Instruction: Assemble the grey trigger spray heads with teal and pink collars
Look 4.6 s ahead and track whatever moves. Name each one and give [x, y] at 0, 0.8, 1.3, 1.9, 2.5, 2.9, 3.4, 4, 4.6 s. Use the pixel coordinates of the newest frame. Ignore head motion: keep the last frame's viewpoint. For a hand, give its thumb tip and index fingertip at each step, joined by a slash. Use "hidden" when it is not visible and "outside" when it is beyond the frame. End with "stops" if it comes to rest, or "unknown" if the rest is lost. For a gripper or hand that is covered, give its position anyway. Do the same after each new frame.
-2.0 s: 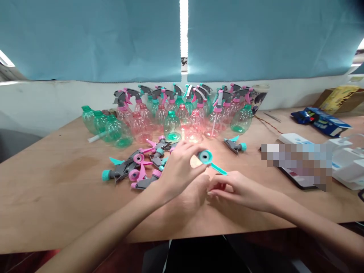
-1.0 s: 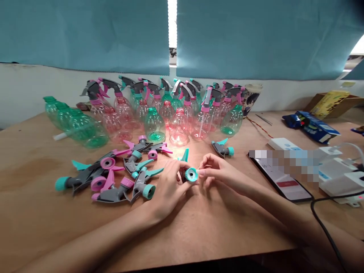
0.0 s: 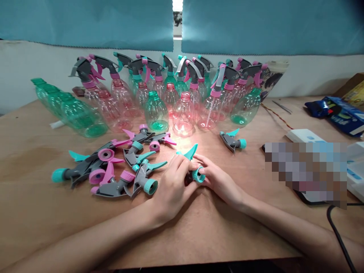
grey spray head with teal collar: [192, 170] [194, 174] [194, 175] [193, 171] [192, 172] [192, 172] [192, 170] [193, 166] [182, 155]
small white washer: hidden hidden hidden hidden hidden hidden hidden [202, 179] [182, 198]
left hand: [197, 177]/[198, 174] [196, 182]/[199, 181] [202, 181]/[200, 182] [199, 182]/[197, 179] [199, 182]/[197, 180] [198, 181]/[198, 178] [197, 180]/[199, 176] [197, 176]/[204, 168] [190, 162]/[188, 152]
right hand: [197, 172]/[187, 155] [206, 178]/[190, 161] [203, 181]/[197, 166] [202, 177]/[192, 161] [203, 176]/[191, 162] [202, 178]/[192, 160] [202, 175]/[191, 156] [205, 176]/[194, 155] [190, 185]/[194, 175]

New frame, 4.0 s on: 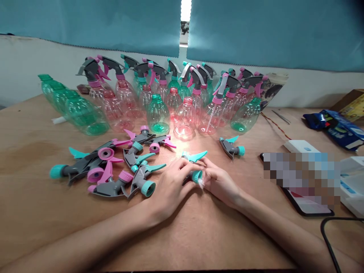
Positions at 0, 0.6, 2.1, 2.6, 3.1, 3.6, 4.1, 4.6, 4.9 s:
grey spray head with teal collar: [192, 171] [182, 158] [193, 172] [194, 174] [194, 172] [194, 171] [196, 172] [197, 175] [195, 170]
small white washer: [201, 184] [180, 202] [197, 174] [198, 178] [198, 178] [197, 178] [197, 178] [200, 181] [200, 178]
left hand: [196, 181]/[203, 173] [189, 166]/[188, 156] [196, 181]/[200, 170] [197, 184]/[200, 172] [198, 184]/[202, 179] [197, 184]/[203, 176] [198, 185]/[204, 168] stops
right hand: [204, 181]/[194, 160] [189, 189]/[193, 179] [207, 173]/[199, 168] [206, 179]/[192, 167] [202, 180]/[198, 146] [201, 180]/[189, 163] [210, 184]/[204, 181] [211, 179]/[206, 171] [255, 184]/[251, 176]

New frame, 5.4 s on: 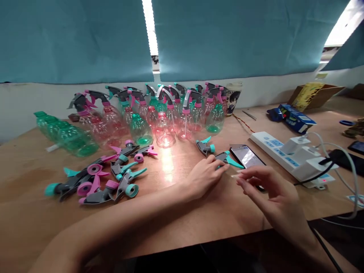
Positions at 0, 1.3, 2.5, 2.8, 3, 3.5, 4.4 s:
grey spray head with teal collar: [126, 184] [131, 188] [162, 176] stops
left hand: [220, 175]/[230, 170] [129, 208]/[134, 194] [162, 183]/[164, 173] [160, 185]/[165, 173] [160, 185]/[166, 172] [161, 184]/[169, 172] [160, 182]/[166, 168]
right hand: [239, 181]/[240, 176] [152, 191]/[151, 188] [161, 181]/[163, 173] [159, 181]/[163, 172] [160, 181]/[162, 172] [158, 180]/[164, 172] [160, 176]/[163, 170]

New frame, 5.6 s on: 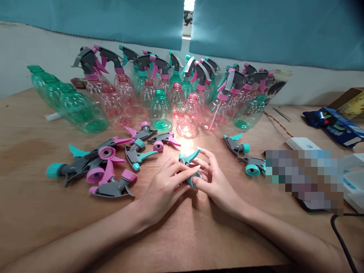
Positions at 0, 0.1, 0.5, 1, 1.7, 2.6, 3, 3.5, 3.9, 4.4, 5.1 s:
left hand: [191, 182]/[202, 169] [191, 182]/[203, 170] [196, 184]/[203, 172] [193, 184]/[198, 172] [190, 177]/[192, 169] [185, 177]/[193, 166] [186, 179]/[195, 167] [187, 180]/[198, 168] [189, 182]/[199, 173] [188, 180]/[199, 169] [189, 185]/[199, 172]
right hand: [190, 180]/[197, 151] [190, 180]/[195, 150] [193, 176]/[190, 154] [194, 177]/[196, 160] [200, 170]/[196, 173] [201, 171]/[201, 165] [200, 180]/[196, 160] [202, 178]/[197, 153] [202, 179]/[197, 147] [198, 178]/[199, 151] [198, 181]/[198, 162]

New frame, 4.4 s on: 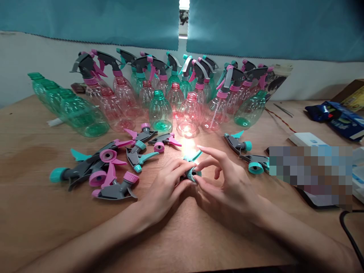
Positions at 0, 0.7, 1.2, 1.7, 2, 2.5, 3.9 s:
grey spray head with teal collar: [191, 171] [190, 175] [198, 183] [203, 198] [239, 192] [292, 207] [266, 186]
grey spray head with pink collar: [115, 190] [115, 190] [115, 190] [115, 190] [115, 190] [115, 190] [125, 204]
left hand: [191, 180]/[201, 169] [191, 185]/[201, 171] [200, 195]/[211, 183] [215, 218]/[224, 202] [248, 210]/[255, 193] [307, 229]/[307, 224] [145, 208]/[138, 198]
right hand: [200, 177]/[200, 150] [201, 181]/[199, 162] [213, 193]/[207, 174] [224, 219]/[236, 201] [277, 227]/[291, 206] outside [182, 193]/[182, 184]

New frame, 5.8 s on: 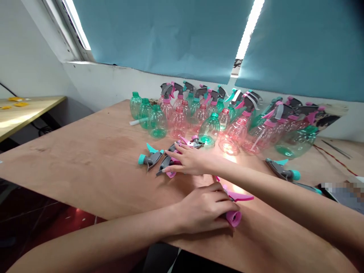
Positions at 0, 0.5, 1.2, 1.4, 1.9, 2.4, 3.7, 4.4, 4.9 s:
grey spray head with pink collar: [226, 211] [225, 208] [224, 187] [241, 186] [256, 182] [255, 180] [251, 179] [250, 173] [257, 176]
grey spray head with teal collar: [153, 159] [157, 167] [157, 164] stops
grey spray head with pink collar: [166, 166] [168, 180] stops
small white washer: hidden hidden [228, 188] [243, 186] hidden hidden hidden [260, 176] [257, 180]
left hand: [237, 227]/[239, 213] [235, 223]/[237, 209] [235, 201]/[232, 187] [251, 199]/[245, 185] [255, 192]/[257, 182] [254, 191]/[259, 182] [248, 185]/[245, 184] [249, 182]/[250, 174] [254, 187]/[256, 178]
right hand: [166, 170]/[165, 150] [168, 166]/[157, 158] [238, 165]/[232, 162] [255, 180]/[251, 178] [261, 183]/[263, 177] [257, 185]/[261, 178] [260, 188]/[261, 177] [270, 177]/[277, 173] [269, 186]/[277, 177]

